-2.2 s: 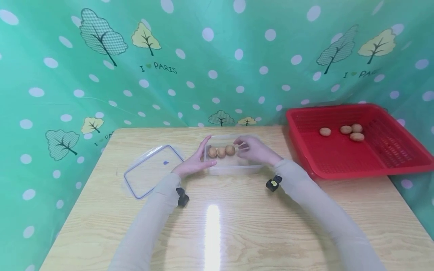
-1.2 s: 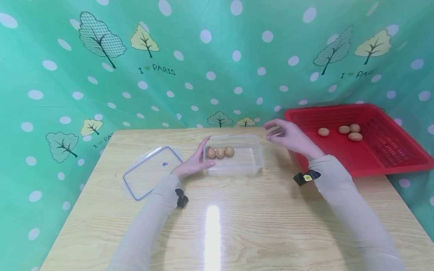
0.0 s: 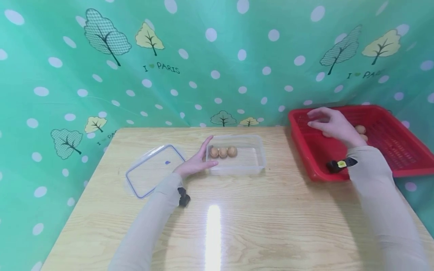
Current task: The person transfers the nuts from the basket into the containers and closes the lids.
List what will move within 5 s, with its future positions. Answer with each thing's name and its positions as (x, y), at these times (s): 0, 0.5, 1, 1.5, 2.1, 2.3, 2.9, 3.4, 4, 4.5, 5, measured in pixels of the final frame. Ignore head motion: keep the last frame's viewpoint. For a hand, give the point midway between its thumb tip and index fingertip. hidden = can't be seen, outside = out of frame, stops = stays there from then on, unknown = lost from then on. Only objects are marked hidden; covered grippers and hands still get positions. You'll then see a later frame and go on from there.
brown walnut: (328, 134) (328, 134) (328, 134) (327, 133) (317, 138) (316, 139) (314, 136) (314, 127) (307, 123) (291, 124) (271, 131)
right hand: (309, 118) (319, 120) (329, 124) (328, 131) (320, 138) (318, 139) (315, 135) (314, 127) (308, 122) (290, 123) (270, 130)

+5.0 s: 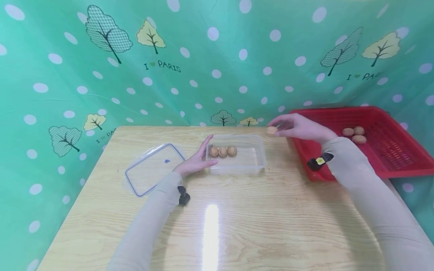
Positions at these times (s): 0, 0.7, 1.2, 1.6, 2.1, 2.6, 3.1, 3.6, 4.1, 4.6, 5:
brown walnut: (272, 131) (248, 143) (234, 152) (225, 157) (219, 157) stops
right hand: (270, 130) (246, 144) (232, 152) (222, 157) (213, 159) (213, 158) (215, 156) (226, 155) (242, 148) (254, 141) (270, 137)

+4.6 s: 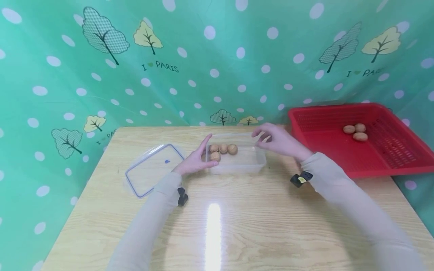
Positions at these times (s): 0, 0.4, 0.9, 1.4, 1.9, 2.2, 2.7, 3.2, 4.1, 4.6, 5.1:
brown walnut: (360, 137) (360, 137) (360, 137) (360, 137) (360, 137) (360, 137) (360, 137) (360, 137) (360, 137) (356, 138) (341, 144)
right hand: (253, 141) (269, 136) (284, 129) (299, 121) (310, 122) (315, 124) (324, 126) (335, 127) (351, 128) (352, 129) (339, 140)

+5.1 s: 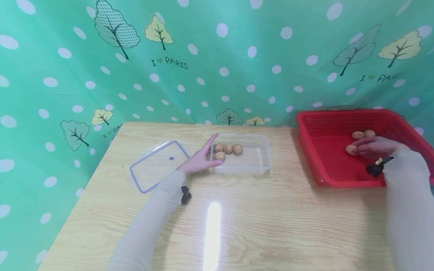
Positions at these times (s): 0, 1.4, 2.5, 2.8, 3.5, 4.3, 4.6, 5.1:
brown walnut: (352, 150) (331, 143) (315, 137) (303, 138) (279, 140) (253, 150) (242, 156) (227, 161)
right hand: (349, 146) (332, 144) (315, 136) (303, 136) (278, 138) (250, 149) (239, 155) (224, 162)

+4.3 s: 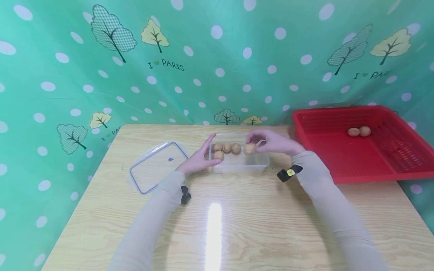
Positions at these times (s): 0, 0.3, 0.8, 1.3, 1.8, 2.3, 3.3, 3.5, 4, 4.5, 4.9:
brown walnut: (250, 149) (239, 154) (225, 160) (221, 163) (219, 164) stops
right hand: (247, 148) (236, 154) (221, 161) (221, 163) (219, 162) (224, 162) (245, 153) (249, 154) (261, 161) (282, 160) (297, 152)

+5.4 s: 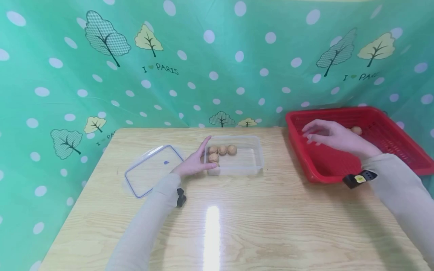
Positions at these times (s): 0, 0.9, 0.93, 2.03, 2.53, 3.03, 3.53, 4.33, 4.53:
brown walnut: (344, 132) (344, 132) (344, 132) (344, 132) (343, 133) (331, 134) (320, 135) (314, 133) (315, 130)
right hand: (306, 136) (324, 126) (324, 125) (344, 128) (343, 130) unknown

